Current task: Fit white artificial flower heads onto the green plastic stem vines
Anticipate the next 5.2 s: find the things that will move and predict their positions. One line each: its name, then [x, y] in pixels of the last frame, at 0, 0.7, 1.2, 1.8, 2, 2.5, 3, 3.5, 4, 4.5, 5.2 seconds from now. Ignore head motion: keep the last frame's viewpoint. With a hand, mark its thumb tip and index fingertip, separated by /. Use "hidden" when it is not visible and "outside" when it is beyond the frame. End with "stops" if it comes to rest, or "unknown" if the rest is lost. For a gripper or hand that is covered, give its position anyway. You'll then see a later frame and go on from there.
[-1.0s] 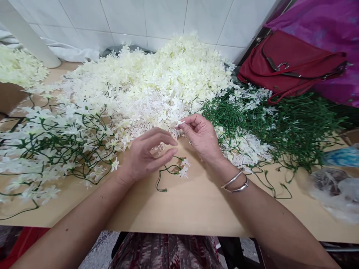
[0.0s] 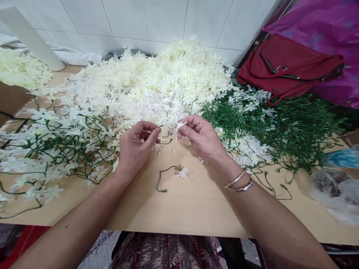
green plastic stem vine with white flowers: [166, 143] [166, 146] [167, 149] [166, 151] [165, 153] [164, 154] [165, 154] [167, 155] [168, 155] [164, 143] [91, 105]
white artificial flower head: [179, 126] [177, 130] [180, 128] [173, 134] [172, 135] [169, 138] [169, 138] [172, 138] [171, 141] [161, 127] hidden
left hand: [161, 129]/[157, 131] [167, 140]/[172, 125] [166, 131]/[164, 130] [171, 134]/[166, 135] [171, 136]/[167, 136] [171, 138]/[166, 140] [171, 137]/[169, 141] [171, 137]/[171, 139] [172, 140]/[171, 144] [156, 122]/[156, 126] [160, 135]/[162, 134]
right hand: [178, 126]/[180, 126] [174, 130]/[177, 129] [178, 125]/[184, 125] [170, 135]/[175, 134] [168, 136]/[174, 135] [166, 138]/[171, 137] [167, 138]/[171, 138] [171, 138]/[174, 136] [171, 140]/[174, 141] [174, 130]/[176, 130] [175, 148]/[176, 152]

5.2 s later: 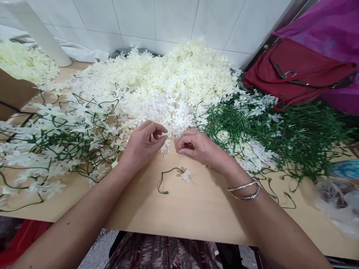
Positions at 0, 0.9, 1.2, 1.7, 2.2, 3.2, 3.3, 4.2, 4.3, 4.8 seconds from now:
green plastic stem vine with white flowers: [165, 172] [165, 172] [165, 172] [165, 172] [165, 172] [191, 165] [191, 165] [180, 163] stops
white artificial flower head: [166, 134] [166, 132] [171, 135] [171, 137] [176, 133] [191, 127] [192, 125] [181, 141] [181, 142] [179, 144]
left hand: [165, 136]/[166, 135] [169, 130]/[165, 130] [170, 132]/[168, 132] [176, 135]/[175, 133] [175, 140]/[171, 127] [186, 171]/[184, 176] [187, 175]/[186, 176] [180, 143]/[176, 142] [180, 143]/[176, 142] [182, 148]/[176, 147]
right hand: [178, 150]/[180, 153] [184, 128]/[187, 124] [175, 133]/[180, 134] [175, 137]/[174, 139] [178, 134]/[182, 134] [189, 125]/[196, 124] [190, 124]/[197, 124] [180, 141]/[183, 136] [179, 142]/[182, 138] [177, 145]/[179, 140]

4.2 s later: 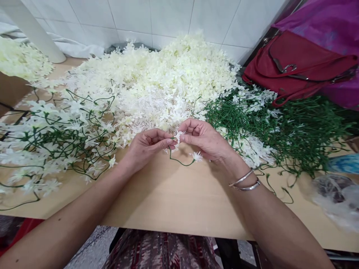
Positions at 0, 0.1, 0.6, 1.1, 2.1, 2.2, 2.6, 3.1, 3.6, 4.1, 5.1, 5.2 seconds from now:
green plastic stem vine with white flowers: [177, 159] [177, 158] [176, 159] [175, 159] [174, 160] [174, 160] [175, 158] [153, 106] [109, 101] stops
white artificial flower head: [178, 137] [178, 138] [176, 140] [174, 142] [176, 140] [175, 141] [174, 141] [154, 102] hidden hidden hidden hidden
white artificial flower head: hidden hidden hidden hidden hidden hidden hidden [173, 147] [173, 146] [172, 140] [166, 135] [169, 135]
left hand: [177, 140]/[174, 139] [177, 140]/[173, 139] [179, 144]/[174, 143] [175, 141]/[172, 144] [174, 139]/[173, 145] [174, 140]/[173, 146] [174, 140]/[171, 147] [139, 110]/[152, 118] [162, 133]/[162, 131] [173, 142]/[171, 141] [166, 131]/[164, 133] [167, 133]/[166, 135]
right hand: [177, 137]/[180, 132] [176, 138]/[180, 134] [174, 141]/[177, 137] [170, 142]/[176, 141] [173, 141]/[176, 139] [173, 141]/[176, 139] [172, 142]/[175, 140] [184, 122]/[181, 123] [173, 148]/[172, 143] [171, 141]/[172, 139] [169, 136]/[176, 132] [169, 136]/[176, 132]

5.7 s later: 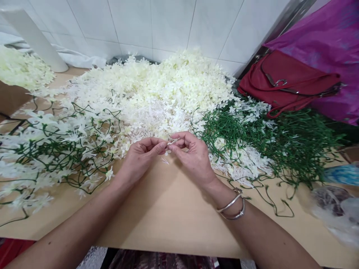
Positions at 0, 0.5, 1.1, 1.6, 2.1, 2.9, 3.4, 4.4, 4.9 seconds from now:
green plastic stem vine: hidden hidden [196, 115] [188, 109] [158, 158] [158, 170] [155, 173] stops
white artificial flower head: [169, 143] [171, 140] [166, 156] [167, 150] [180, 137] [175, 147] [171, 149] [173, 148] [169, 148]
left hand: [170, 142]/[168, 144] [170, 144]/[171, 141] [195, 111]/[196, 110] [192, 100]/[187, 103] [165, 137]/[163, 133] [170, 146]/[168, 147] [170, 148]/[168, 152] [172, 148]/[170, 149] [169, 146]/[167, 151]
right hand: [169, 145]/[170, 139] [174, 139]/[174, 143] [167, 153]/[170, 157] [167, 149]/[170, 150] [179, 136]/[180, 133] [172, 148]/[175, 147] [168, 150]/[173, 149] [170, 148]/[173, 146] [165, 147]/[170, 146]

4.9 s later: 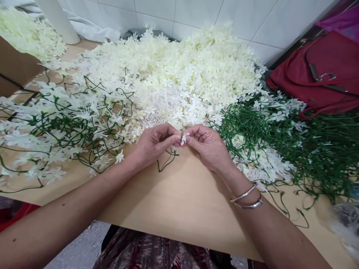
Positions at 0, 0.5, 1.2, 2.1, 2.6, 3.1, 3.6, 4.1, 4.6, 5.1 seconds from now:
white artificial flower head: [183, 138] [180, 127] [176, 151] stops
white artificial flower head: hidden hidden [187, 130] [184, 139] [189, 139] [173, 123] [175, 123] [187, 133] [187, 130] [189, 131]
left hand: [184, 137]/[180, 141] [177, 121]/[174, 126] [175, 142]/[172, 147] [182, 136]/[183, 138] [184, 142]/[187, 143] [174, 123]/[171, 121] [177, 124]/[173, 119] [183, 135]/[185, 132] [185, 133]/[182, 132] [188, 135]/[184, 132]
right hand: [181, 137]/[184, 137] [189, 128]/[190, 129] [188, 131]/[189, 127] [182, 136]/[185, 131] [186, 135]/[187, 130] [197, 137]/[195, 140] [188, 136]/[188, 139] [181, 136]/[191, 130] [185, 131]/[188, 128] [187, 128]/[189, 131]

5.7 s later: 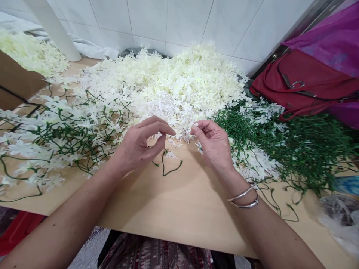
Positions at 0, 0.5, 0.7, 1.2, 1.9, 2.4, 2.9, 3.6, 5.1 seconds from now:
white artificial flower head: [171, 155] [174, 154] [176, 149] [180, 148] [177, 154] [177, 153] [178, 156] [179, 156] hidden
white artificial flower head: [192, 129] [191, 130] [191, 129] [185, 137] [174, 142] [172, 141] [176, 141] [172, 141] hidden
left hand: [165, 136]/[175, 137] [164, 160]/[164, 163] [168, 134]/[169, 132] [177, 142]/[173, 141] [174, 145]/[172, 147] [172, 142]/[170, 145] [174, 142]/[174, 145] [173, 140]/[171, 146] [164, 151]/[162, 153]
right hand: [190, 126]/[194, 127] [188, 128]/[192, 130] [189, 128]/[192, 130] [183, 135]/[186, 139] [173, 140]/[178, 144] [169, 141]/[175, 144] [175, 142]/[178, 140] [170, 140]/[176, 141] [188, 140]/[187, 143]

